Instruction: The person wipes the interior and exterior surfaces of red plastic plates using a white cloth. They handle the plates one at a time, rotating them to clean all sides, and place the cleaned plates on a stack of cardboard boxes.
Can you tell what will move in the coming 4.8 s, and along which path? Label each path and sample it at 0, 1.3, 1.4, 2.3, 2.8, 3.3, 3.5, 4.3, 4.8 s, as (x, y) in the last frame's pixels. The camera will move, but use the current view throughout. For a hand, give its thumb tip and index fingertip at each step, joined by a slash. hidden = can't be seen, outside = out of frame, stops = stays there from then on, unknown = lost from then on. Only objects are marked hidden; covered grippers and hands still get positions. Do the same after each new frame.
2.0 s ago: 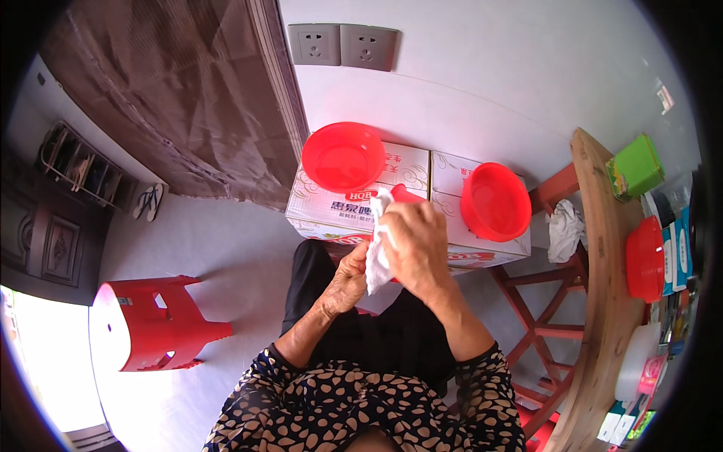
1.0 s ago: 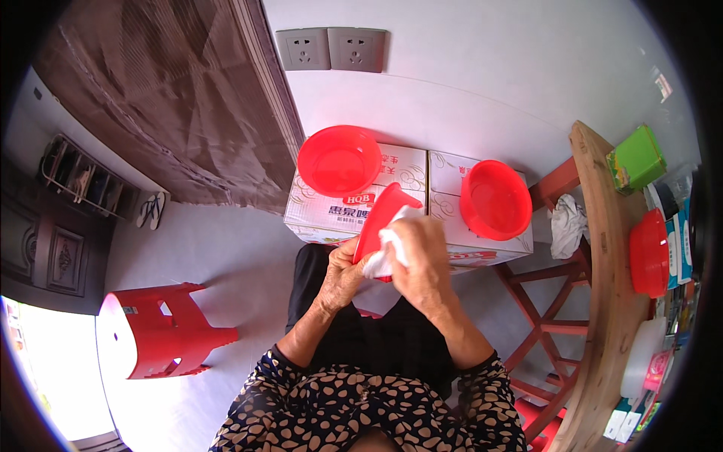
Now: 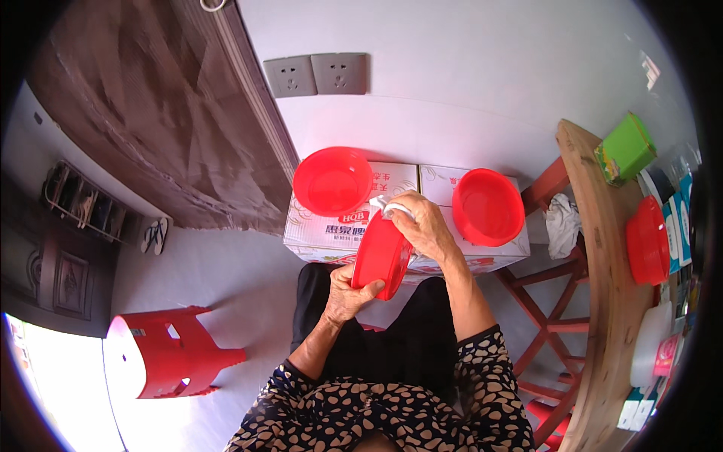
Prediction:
red plastic plate: (382, 254) (368, 274) (373, 256) (350, 252) (365, 278) (385, 285) (388, 280) (375, 262) (369, 247)
white cloth: (390, 208) (376, 233) (352, 247) (368, 215) (360, 235) (397, 240) (393, 241) (389, 211) (337, 253)
left hand: (383, 281)/(381, 273) (386, 312)/(378, 289) (379, 302)/(371, 281) (369, 292)/(354, 258) (379, 315)/(371, 285) (353, 329)/(372, 287) (382, 317)/(382, 270) (380, 309)/(375, 285) (372, 299)/(363, 273)
right hand: (394, 217)/(389, 209) (377, 253)/(378, 239) (352, 293)/(352, 269) (378, 241)/(373, 212) (378, 246)/(373, 239) (413, 242)/(406, 238) (409, 242)/(402, 234) (402, 218)/(397, 213) (350, 272)/(347, 257)

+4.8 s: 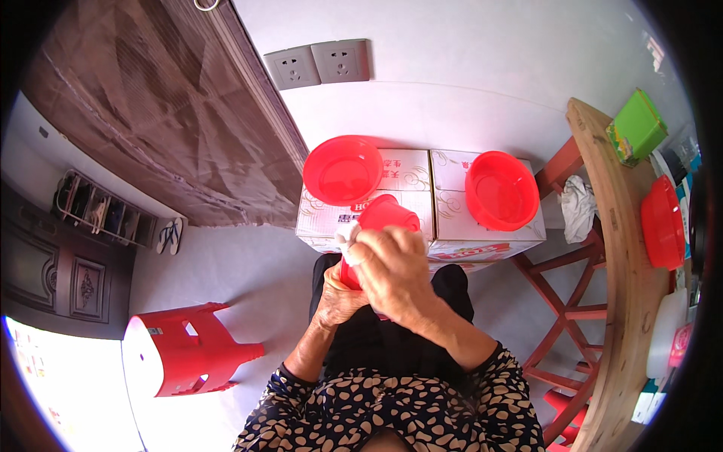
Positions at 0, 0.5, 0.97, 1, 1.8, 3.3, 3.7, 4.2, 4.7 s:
red plastic plate: (382, 235) (387, 250) (379, 232) (380, 232) (375, 233) (379, 245) (388, 240) (393, 260) (389, 243)
white cloth: (348, 242) (416, 205) (345, 228) (344, 228) (363, 222) (430, 253) (372, 264) (420, 213) (366, 259)
left hand: (386, 288)/(376, 262) (389, 304)/(383, 276) (373, 281)/(363, 244) (372, 283)/(362, 244) (375, 280)/(360, 239) (395, 285)/(378, 247) (398, 294)/(387, 253) (401, 307)/(392, 268) (392, 294)/(380, 256)
right hand: (362, 260)/(358, 246) (426, 205)/(416, 210) (366, 268)/(361, 231) (365, 270)/(358, 233) (378, 268)/(374, 236) (417, 261)/(423, 251) (380, 296)/(369, 266) (415, 218)/(416, 208) (371, 292)/(361, 263)

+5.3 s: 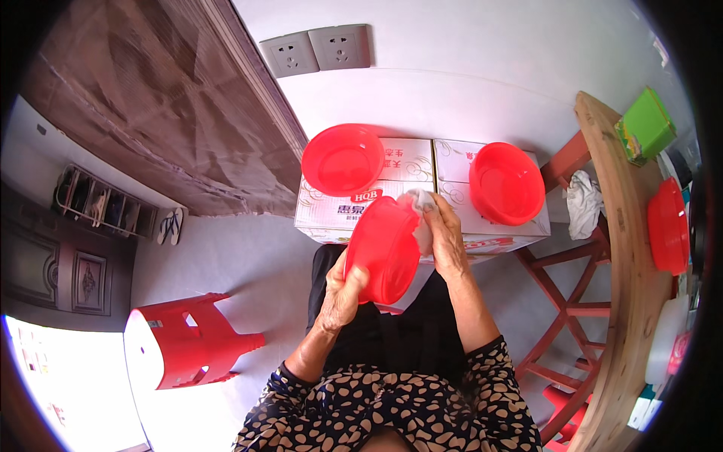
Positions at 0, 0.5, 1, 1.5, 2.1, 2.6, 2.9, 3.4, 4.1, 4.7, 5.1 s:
red plastic plate: (383, 250) (373, 239) (384, 255) (374, 239) (377, 259) (379, 255) (374, 265) (378, 275) (366, 257) (373, 251) (377, 247)
white cloth: (420, 206) (359, 252) (425, 219) (375, 254) (385, 219) (372, 266) (402, 223) (399, 261) (428, 276) (394, 259) (378, 248)
left hand: (366, 266)/(370, 242) (326, 242)/(367, 235) (343, 257)/(362, 241) (324, 235)/(354, 222) (348, 246)/(369, 234) (352, 250)/(370, 242) (363, 259)/(378, 250) (385, 278)/(394, 271) (334, 252)/(351, 242) (335, 240)/(364, 230) (344, 247)/(385, 239)
right hand: (427, 204)/(415, 197) (362, 284)/(357, 267) (433, 207)/(418, 205) (379, 287)/(376, 263) (397, 244)/(387, 219) (375, 276)/(363, 257) (400, 229)/(398, 217) (399, 257)/(396, 245) (428, 246)/(418, 253) (398, 270)/(390, 248) (381, 271)/(370, 255)

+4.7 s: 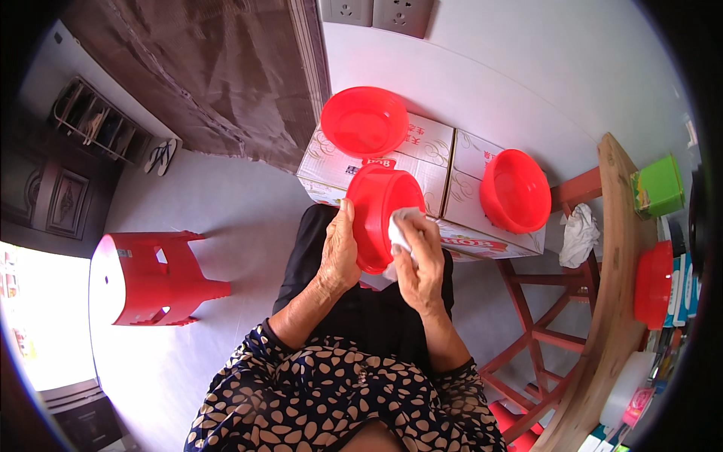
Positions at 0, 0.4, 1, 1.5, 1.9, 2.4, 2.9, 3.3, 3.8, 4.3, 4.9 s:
red plastic plate: (384, 217) (392, 213) (380, 208) (380, 200) (384, 215) (382, 188) (367, 117) (363, 124) (360, 138) stops
white cloth: (400, 232) (388, 216) (383, 263) (454, 183) (460, 186) stops
left hand: (342, 197)/(373, 195) (351, 207)/(391, 210) (326, 193)/(355, 185) (374, 222)/(371, 216) (390, 273)/(391, 261) (334, 187)/(321, 205) (326, 117)/(317, 126) (327, 126)/(317, 137) (317, 142)/(305, 148) (408, 161)/(402, 160) (486, 179)/(469, 182)
right hand: (400, 244)/(399, 219) (383, 240)/(378, 221) (380, 275)/(376, 271) (445, 192)/(452, 171) (427, 210)/(433, 199) (432, 193)/(440, 173) (408, 126)/(417, 112) (405, 136)/(411, 123) (394, 150)/(406, 136) (522, 205)/(523, 201) (536, 210)/(539, 218)

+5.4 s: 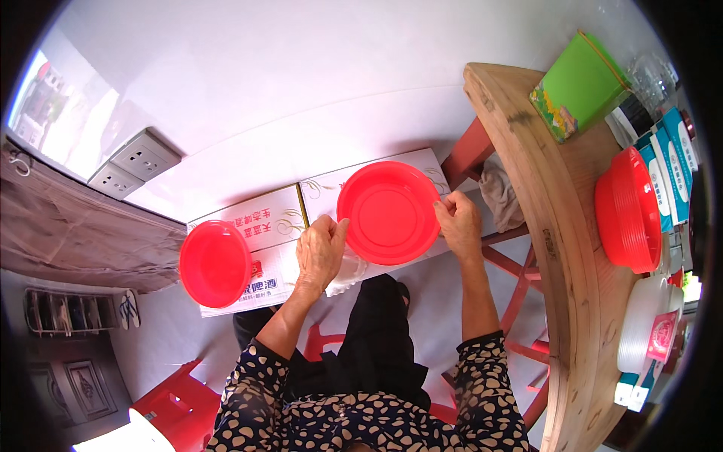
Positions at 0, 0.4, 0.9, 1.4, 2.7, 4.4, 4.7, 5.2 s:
white cloth: (347, 271) (347, 271) (347, 271) (347, 271) (314, 308) (293, 312) (269, 326) (268, 338)
red plastic plate: (390, 212) (389, 213) (392, 211) (377, 222) (282, 321) (298, 329) (303, 329) (306, 327)
left hand: (346, 222)/(333, 236) (347, 220)/(336, 233) (346, 217)/(337, 221) (320, 230)/(315, 214) (251, 333)/(244, 309) (252, 347)/(255, 319) (243, 347)/(262, 319) (247, 344)/(265, 320)
right hand: (434, 203)/(445, 209) (433, 206)/(441, 211) (437, 203)/(443, 206) (438, 210)/(435, 209) (324, 334)/(317, 315) (298, 315)/(290, 295) (287, 343)/(267, 327) (264, 337)/(257, 318)

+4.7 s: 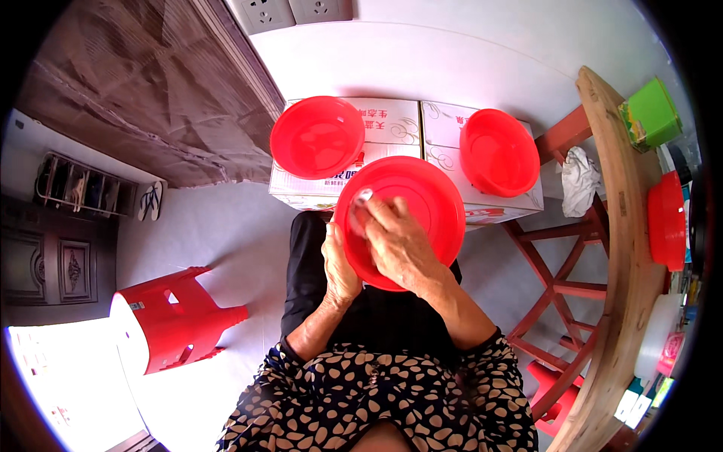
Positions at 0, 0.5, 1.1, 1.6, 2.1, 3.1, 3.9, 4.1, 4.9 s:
white cloth: (361, 211) (363, 219) (364, 251) (377, 201) (383, 258) (396, 258) (365, 257) (386, 245) (364, 254)
red plastic plate: (400, 223) (400, 225) (396, 220) (396, 216) (391, 221) (397, 223) (382, 224) (385, 219) (372, 215)
left hand: (322, 226)/(351, 206) (324, 227)/(351, 209) (316, 224)/(354, 211) (320, 221)/(344, 200) (316, 222)/(336, 197) (324, 222)/(340, 196) (317, 222)/(330, 196) (323, 218)/(334, 191) (310, 209)/(323, 185)
right hand: (373, 236)/(362, 210) (359, 217)/(364, 191) (377, 276)/(361, 260) (382, 200)/(380, 169) (401, 279)/(395, 276) (417, 270)/(409, 267) (370, 272)/(358, 255) (393, 252)/(389, 239) (375, 274)/(365, 260)

